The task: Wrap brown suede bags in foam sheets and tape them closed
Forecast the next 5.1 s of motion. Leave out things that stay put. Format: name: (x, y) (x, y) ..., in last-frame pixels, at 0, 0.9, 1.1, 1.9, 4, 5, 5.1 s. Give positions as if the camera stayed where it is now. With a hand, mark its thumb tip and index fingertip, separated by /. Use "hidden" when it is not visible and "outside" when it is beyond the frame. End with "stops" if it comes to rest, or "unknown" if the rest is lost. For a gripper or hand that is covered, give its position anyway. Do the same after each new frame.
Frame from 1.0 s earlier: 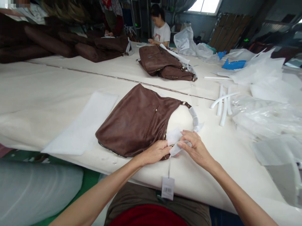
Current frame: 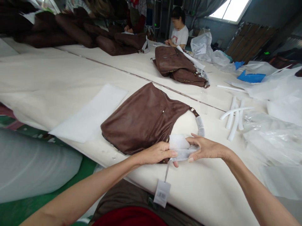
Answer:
brown suede shoulder bag: (143, 120) (144, 120) (143, 121) (143, 122) (165, 115) (143, 119) (143, 120)
small white foam sheet: (181, 148) (180, 154) (180, 155) (179, 156) (176, 150) (177, 153) (177, 153)
left hand: (179, 155)/(179, 164) (172, 147)/(175, 155) (178, 153)/(175, 157) (178, 156)/(173, 158) (182, 156)/(175, 156) (176, 155)/(173, 159) (177, 155)/(173, 159)

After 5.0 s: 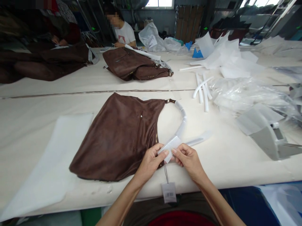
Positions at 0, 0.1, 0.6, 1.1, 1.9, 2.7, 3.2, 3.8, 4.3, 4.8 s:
brown suede shoulder bag: (120, 137) (121, 137) (122, 138) (122, 135) (120, 137) (125, 137) (122, 147) (130, 139) (132, 133) (135, 119)
small white foam sheet: (170, 148) (171, 149) (171, 149) (166, 150) (167, 153) (183, 150) (189, 160) (195, 176) stops
left hand: (169, 151)/(169, 156) (169, 152)/(169, 156) (168, 148)/(168, 153) (166, 151)/(166, 150) (171, 152)/(169, 148) (167, 154)/(162, 157) (171, 160)/(166, 164) (178, 101)/(176, 97) (163, 123)/(159, 122) (174, 129)/(171, 132)
right hand: (173, 150)/(177, 157) (172, 150)/(177, 157) (173, 153)/(174, 156) (165, 152)/(168, 156) (168, 147)/(169, 153) (176, 150)/(176, 148) (188, 167)/(186, 169) (174, 134)/(175, 122) (172, 136)/(174, 122) (203, 120)/(193, 120)

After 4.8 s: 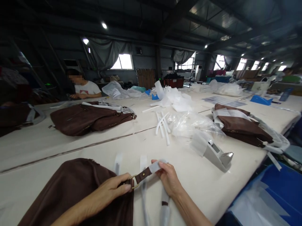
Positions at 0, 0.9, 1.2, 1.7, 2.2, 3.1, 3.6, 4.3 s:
brown suede shoulder bag: (78, 198) (76, 210) outside outside outside outside outside outside
small white foam sheet: (200, 142) (198, 144) (189, 173) (142, 183) (140, 181) (137, 178) stops
left hand: (132, 187)/(133, 190) (131, 184)/(132, 187) (128, 186)/(127, 189) (125, 186)/(125, 183) (125, 186)/(125, 188) (125, 189)/(132, 179) (126, 190)/(129, 182) (126, 192)/(130, 187)
right hand: (160, 162)/(154, 164) (205, 131)/(208, 131) (186, 161)/(192, 157) (140, 173)/(142, 174) (137, 186)/(137, 181) (135, 183)/(142, 188) (151, 193)/(150, 173) (126, 175)/(133, 171)

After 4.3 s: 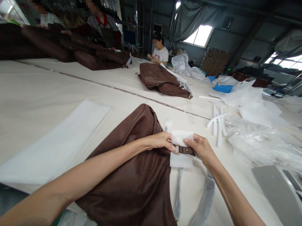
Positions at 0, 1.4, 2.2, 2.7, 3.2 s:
brown suede shoulder bag: (134, 169) (136, 159) (139, 157) stops
left hand: (177, 152)/(178, 150) (178, 149)/(179, 150) (181, 149)/(177, 147) (176, 145)/(176, 150) (181, 153)/(172, 153)
right hand: (183, 140)/(185, 140) (183, 147)/(184, 151) (187, 154)/(180, 150) (188, 155)/(179, 156) (188, 155)/(181, 160)

